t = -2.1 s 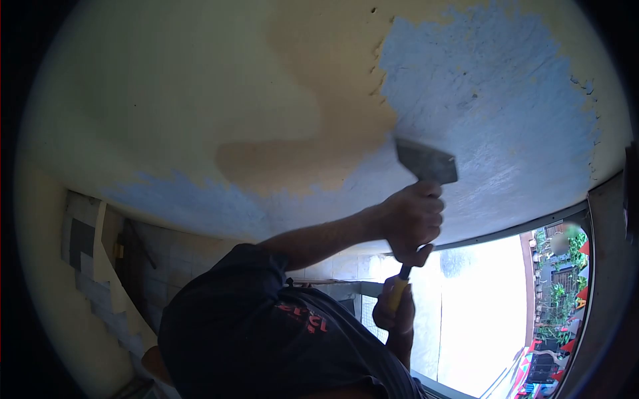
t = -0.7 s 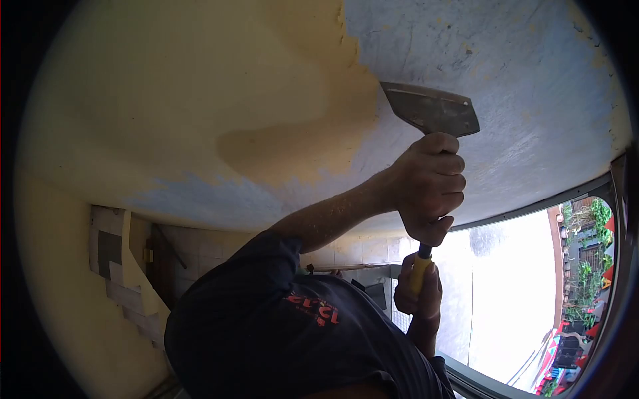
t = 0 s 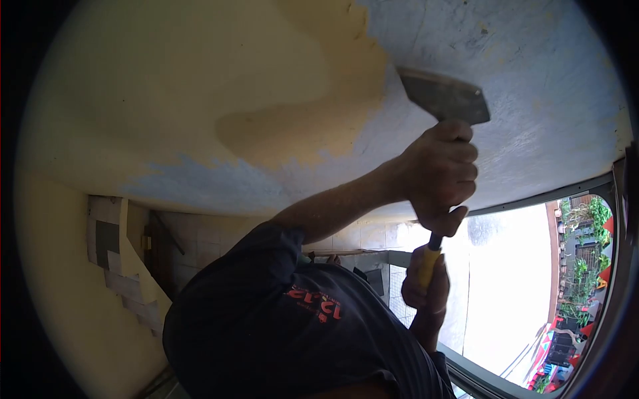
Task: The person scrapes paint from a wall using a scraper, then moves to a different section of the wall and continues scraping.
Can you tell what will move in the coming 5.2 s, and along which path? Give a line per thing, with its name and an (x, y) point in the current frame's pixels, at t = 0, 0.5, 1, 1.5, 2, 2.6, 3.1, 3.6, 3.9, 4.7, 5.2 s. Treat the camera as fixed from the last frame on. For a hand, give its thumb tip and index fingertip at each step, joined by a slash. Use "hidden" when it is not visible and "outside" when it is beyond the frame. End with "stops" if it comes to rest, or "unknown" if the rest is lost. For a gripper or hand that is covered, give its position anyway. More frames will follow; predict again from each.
metal paint scraper with yellow and black handle: (447, 101) (436, 114) (432, 113) (431, 116) (411, 137) (416, 127) (413, 125) (411, 124) (419, 110) (424, 108) (419, 116)
left hand: (455, 206)/(443, 190) (447, 211)/(434, 197) (439, 210)/(428, 196) (438, 214)/(426, 200) (413, 219)/(409, 209) (419, 214)/(415, 202) (420, 210)/(415, 198) (429, 213)/(417, 197) (443, 208)/(427, 189) (447, 209)/(431, 190) (448, 211)/(427, 193)
right hand: (445, 253)/(411, 262) (438, 256)/(405, 263) (431, 253)/(405, 259) (426, 253)/(396, 260) (410, 256)/(383, 263) (415, 252)/(388, 258) (418, 247)/(391, 253) (420, 250)/(390, 258) (427, 247)/(396, 255) stops

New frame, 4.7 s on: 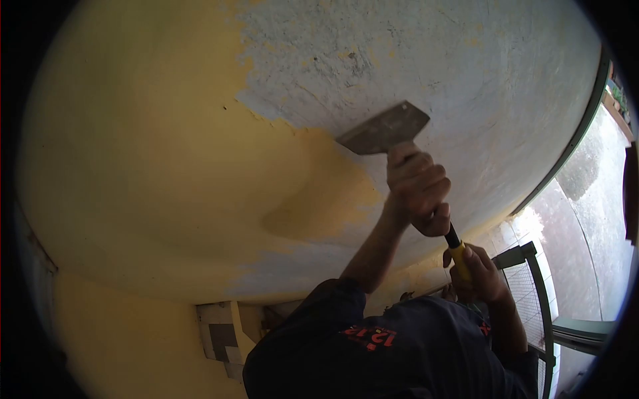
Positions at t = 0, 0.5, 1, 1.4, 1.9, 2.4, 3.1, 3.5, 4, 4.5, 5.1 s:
metal paint scraper with yellow and black handle: (388, 132) (393, 138) (375, 116) (373, 114) (384, 134) (358, 112) (355, 104) (360, 114) (370, 131) (347, 106) (342, 106)
left hand: (452, 203)/(432, 195) (454, 204)/(433, 199) (452, 188)/(428, 182) (450, 191)/(425, 184) (452, 198)/(429, 195) (438, 198)/(411, 190) (440, 190)/(413, 179) (443, 196)/(414, 187) (441, 200)/(415, 194) (435, 196)/(409, 180) (424, 199)/(396, 187)
right hand: (470, 243)/(448, 265) (471, 245)/(449, 267) (474, 233)/(452, 255) (471, 235)/(449, 260) (468, 244)/(445, 266) (463, 241)/(439, 265) (464, 239)/(439, 266) (466, 244)/(442, 269) (462, 247)/(440, 271) (462, 243)/(437, 268) (454, 245)/(428, 272)

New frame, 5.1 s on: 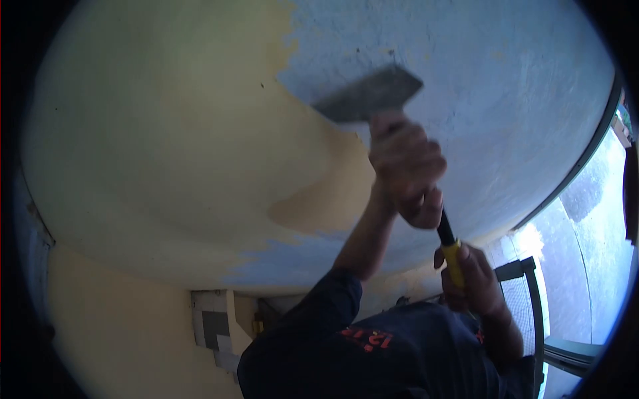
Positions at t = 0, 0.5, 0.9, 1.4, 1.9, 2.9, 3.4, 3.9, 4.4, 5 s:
metal paint scraper with yellow and black handle: (373, 98) (385, 98) (391, 110) (412, 146) (402, 128) (430, 148) (429, 136) (433, 147) (434, 154) (433, 155)
left hand: (449, 188)/(419, 179) (455, 213)/(438, 206) (454, 189)/(433, 184) (455, 208)/(442, 202) (456, 194)/(438, 189) (461, 210)/(452, 204) (460, 203)/(452, 197) (459, 212)/(452, 206) stops
right hand: (466, 240)/(439, 267) (470, 242)/(445, 265) (471, 241)/(448, 262) (471, 249)/(452, 270) (473, 235)/(453, 252) (481, 240)/(465, 256) (484, 234)/(469, 250) (479, 243)/(467, 261) stops

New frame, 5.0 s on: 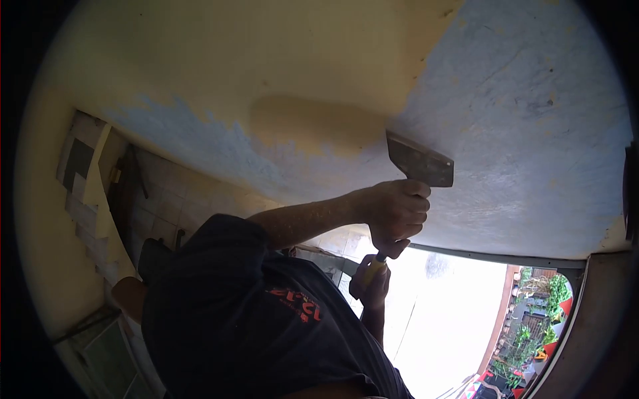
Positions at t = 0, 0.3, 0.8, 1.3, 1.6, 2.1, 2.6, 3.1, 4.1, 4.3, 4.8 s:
metal paint scraper with yellow and black handle: (420, 164) (435, 151) (446, 146) (470, 127) (475, 127) (456, 144) (443, 148) (438, 155) (420, 172) (418, 168) (427, 162)
left hand: (401, 233)/(400, 223) (411, 235)/(410, 224) (419, 232)/(415, 221) (436, 231)/(432, 216) (445, 231)/(442, 213) (429, 235)/(423, 221) (420, 233)/(413, 221) (419, 232)/(414, 222) (406, 239)/(404, 230) stops
right hand: (389, 265)/(361, 264) (397, 269)/(366, 267) (399, 268)/(375, 264) (418, 265)/(380, 262) (419, 266)/(387, 263) (405, 269)/(376, 266) (401, 267)/(370, 271) (403, 266)/(376, 263) (398, 267)/(374, 267) (395, 270)/(372, 270) (398, 267)/(374, 265)

